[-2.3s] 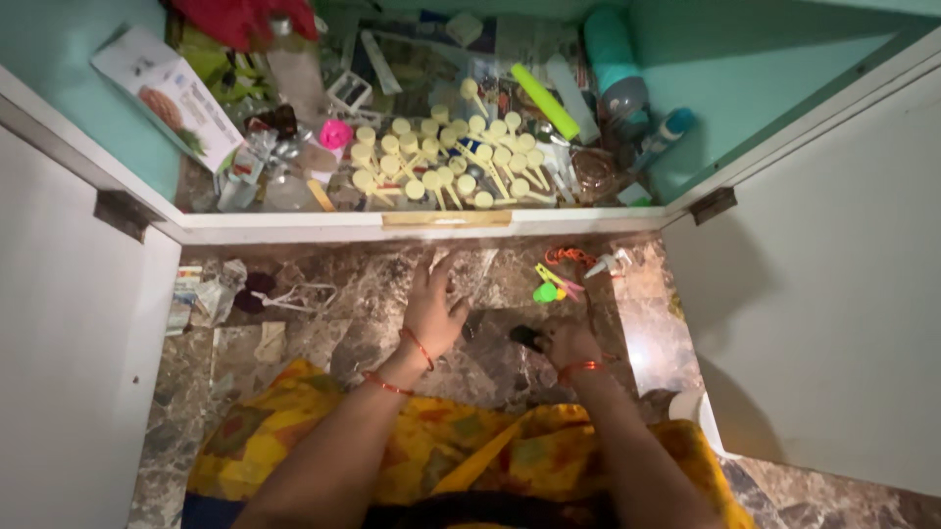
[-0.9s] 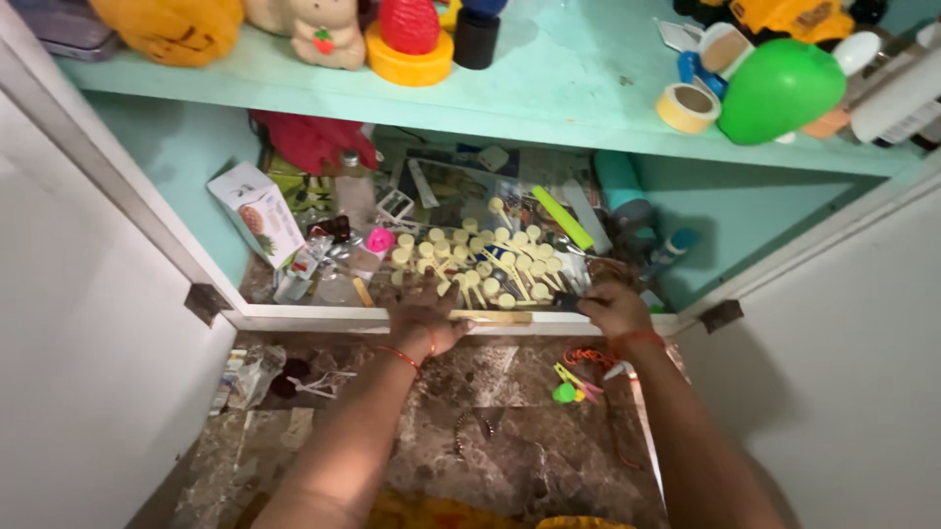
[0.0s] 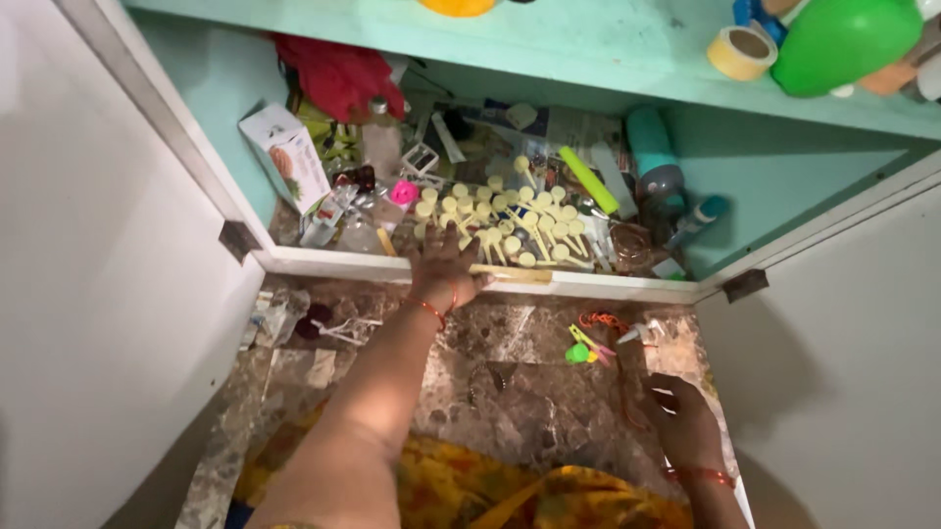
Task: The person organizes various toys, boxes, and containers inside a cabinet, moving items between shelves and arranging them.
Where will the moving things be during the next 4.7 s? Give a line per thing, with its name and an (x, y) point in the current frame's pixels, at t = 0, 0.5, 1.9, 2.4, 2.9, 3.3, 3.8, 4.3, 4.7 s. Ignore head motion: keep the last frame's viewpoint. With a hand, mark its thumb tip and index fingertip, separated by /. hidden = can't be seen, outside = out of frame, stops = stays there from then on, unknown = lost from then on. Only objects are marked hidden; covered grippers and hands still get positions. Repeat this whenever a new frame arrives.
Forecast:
small green cap: (578, 353) (578, 353) (578, 353) (578, 353) (578, 353) (578, 353) (585, 361) (641, 249) (635, 256)
left hand: (491, 279)/(475, 239) (511, 294)/(499, 243) (618, 402)/(614, 322) (595, 407)/(601, 352) (526, 304)/(516, 254) (499, 261)/(472, 211) (501, 265)/(478, 214) (499, 271)/(473, 221) (502, 273)/(475, 223)
right hand: (643, 400)/(652, 384) (629, 400)/(628, 375) (609, 393)/(602, 367) (588, 406)/(595, 368) (642, 388)/(647, 375) (593, 379)/(599, 351) (586, 365)/(584, 347) (634, 256)/(647, 246) (655, 273)/(663, 256)

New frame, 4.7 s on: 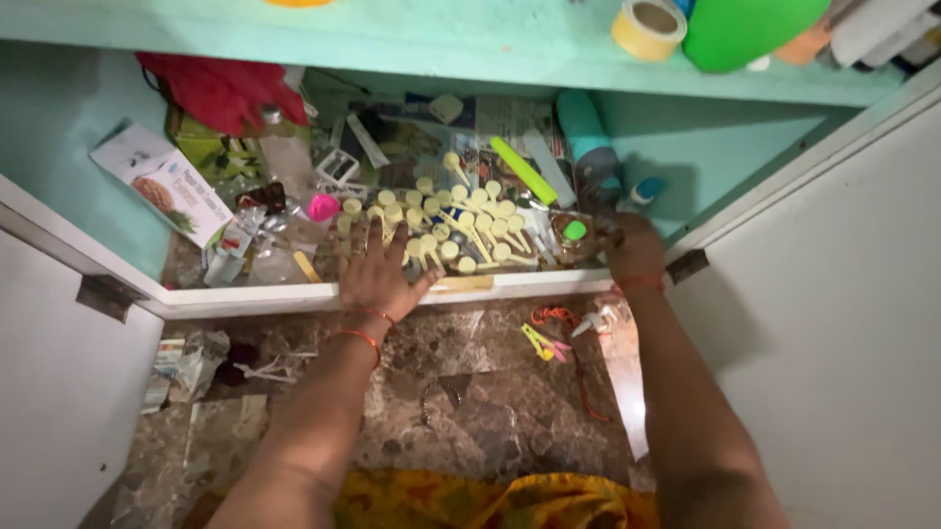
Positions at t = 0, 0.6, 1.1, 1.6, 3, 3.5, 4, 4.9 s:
yellow clothespin: (535, 338) (536, 341) (523, 310) (367, 161) stops
pink clothespin: (559, 350) (559, 350) (559, 350) hidden (564, 314) (356, 189) stops
small yellow plastic piece: (545, 354) (545, 354) (545, 354) (545, 354) (545, 354) (545, 354) (545, 354) (562, 306)
left hand: (439, 274)/(402, 225) (440, 276)/(403, 231) (444, 270)/(406, 230) (440, 279)/(402, 243) stops
right hand: (601, 243)/(606, 224) (538, 363)/(550, 328) (541, 328)/(527, 297) (444, 178)/(443, 147) (577, 328)/(583, 308) (435, 222)/(431, 184) (596, 365)/(597, 348) (560, 313)/(565, 298)

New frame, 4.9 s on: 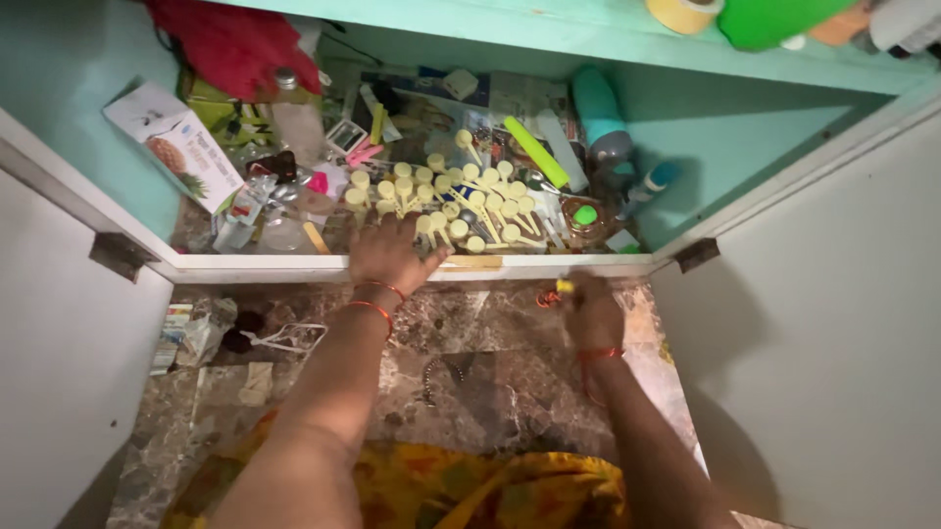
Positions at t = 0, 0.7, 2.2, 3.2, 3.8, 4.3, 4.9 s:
small yellow plastic piece: (565, 285) (533, 229) stops
white pump nozzle: (585, 307) (585, 307) hidden (632, 247) (607, 217) stops
left hand: (445, 251)/(413, 215) (446, 256)/(409, 217) (448, 247)/(413, 204) (449, 255)/(416, 213) (450, 250)/(417, 210) (448, 254)/(417, 217) (423, 479)/(421, 469)
right hand: (562, 293)/(568, 278) (588, 279)/(595, 256) (582, 309)/(590, 298) (615, 268)/(617, 243) (603, 398)/(604, 378) (571, 430)/(572, 419) (537, 424)/(524, 404)

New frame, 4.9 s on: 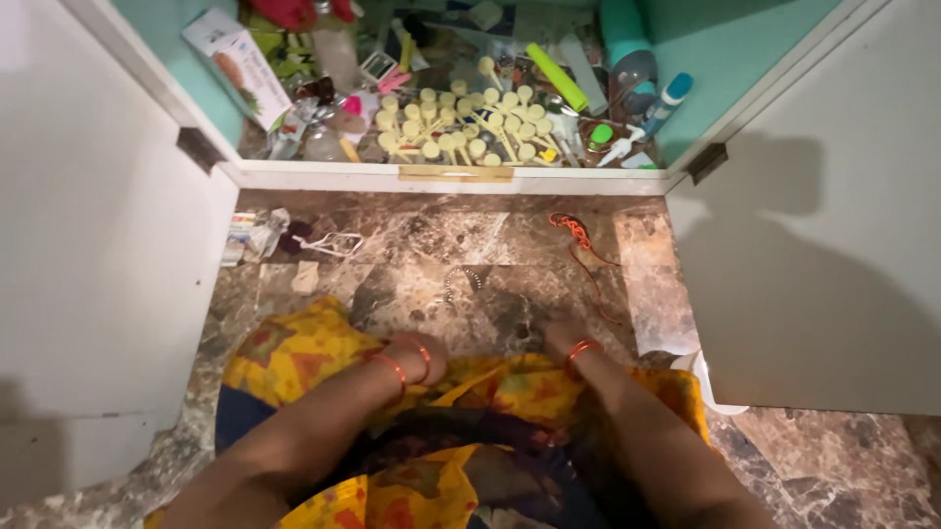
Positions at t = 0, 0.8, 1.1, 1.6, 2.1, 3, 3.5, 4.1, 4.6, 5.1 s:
dark beaded chain: (463, 279) (463, 279) (468, 258) (476, 220) (350, 119) hidden hidden hidden hidden hidden
left hand: (431, 372)/(430, 366) (447, 271)/(444, 272) (453, 269)/(454, 267) (463, 212)/(465, 199) (409, 201)/(398, 157) (424, 200)/(412, 166) (413, 203)/(413, 164) (415, 185)/(406, 150) (535, 2)/outside outside
right hand: (541, 343)/(530, 325) (531, 343)/(531, 323) (529, 311)/(522, 297) (486, 237)/(497, 226) (366, 113)/(377, 112) (572, 286)/(578, 265) (568, 265)/(581, 236) (564, 251)/(568, 216) (564, 234)/(580, 197) (618, 193)/(665, 154)

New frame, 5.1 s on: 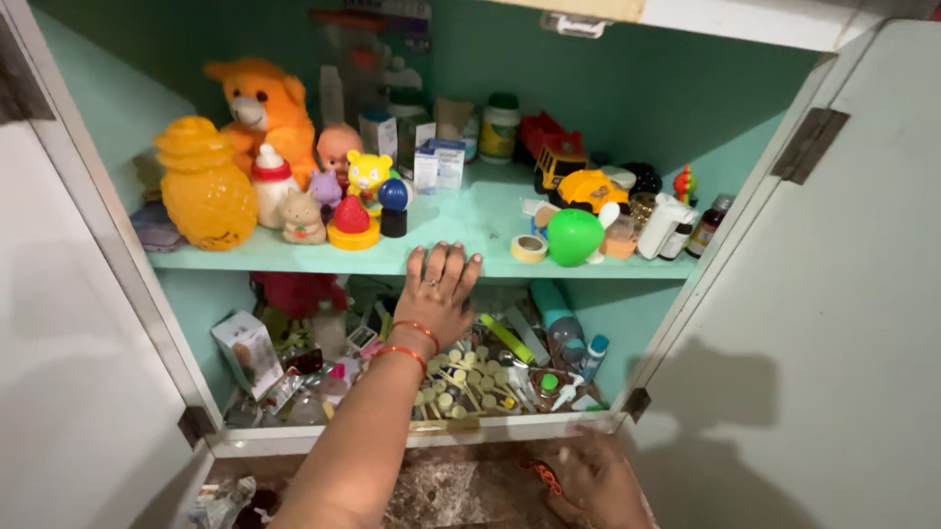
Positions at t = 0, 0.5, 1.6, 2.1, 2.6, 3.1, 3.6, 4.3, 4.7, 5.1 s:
green plastic ball: (573, 237) (567, 239) (526, 409) (529, 405) (519, 402) (514, 402) (500, 397) stops
roll of masking tape: (528, 248) (528, 248) (528, 248) (528, 248) (528, 248) (528, 248) (528, 248) (522, 270) (539, 468) (560, 414)
left hand: (470, 304)/(475, 254) (463, 306)/(470, 258) (454, 290)/(468, 266) (454, 288)/(465, 263) (451, 285)/(463, 264) (454, 284)/(465, 263) (456, 293)/(466, 267) (458, 295)/(469, 266) (453, 284)/(465, 264) (448, 282)/(466, 265)
right hand: (561, 442)/(591, 406) (530, 259)/(573, 212) (509, 419)/(535, 396) (518, 417)/(532, 388) (511, 417)/(524, 394) (512, 422)/(522, 393) (570, 361)/(584, 339) (519, 290)/(521, 273) (548, 465)/(532, 455) (564, 426)/(560, 412)

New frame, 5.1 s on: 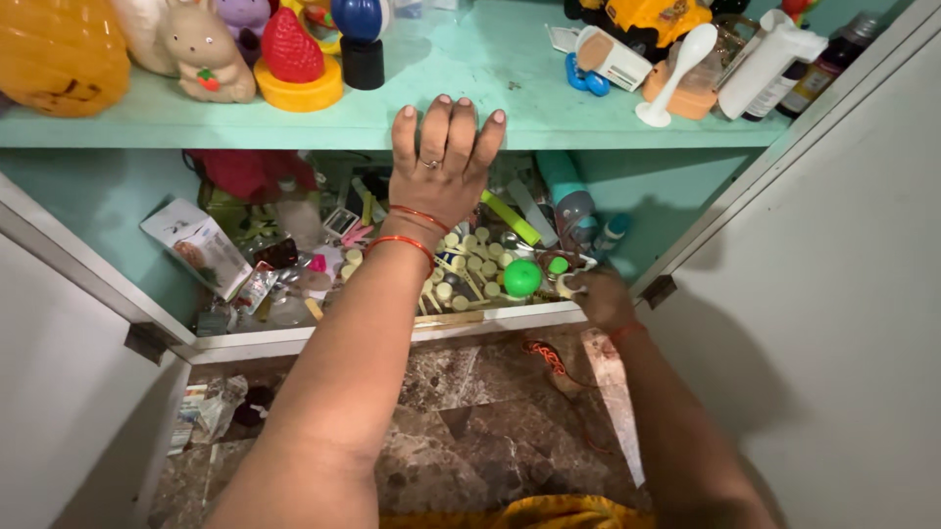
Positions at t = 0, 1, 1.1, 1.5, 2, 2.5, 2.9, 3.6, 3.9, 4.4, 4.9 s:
roll of masking tape: (569, 285) (541, 295) stops
white plastic spoon: hidden (679, 65) (677, 58) (672, 82) (671, 74) (610, 246) (584, 274) stops
small white and peach box: (613, 57) (613, 57) (613, 57) (613, 57) (613, 57) (613, 57) (613, 57) (613, 57) (613, 57) (594, 58) (596, 231)
right hand: (574, 298)/(570, 283) (684, 76)/(730, 34) (658, 75)/(716, 34) (675, 110)/(738, 56) (650, 92)/(710, 46) (588, 258)/(618, 232) (580, 283)/(592, 264) (598, 266)/(601, 253) (657, 139)/(671, 130) (609, 62)/(578, 42) (597, 245)/(618, 215)

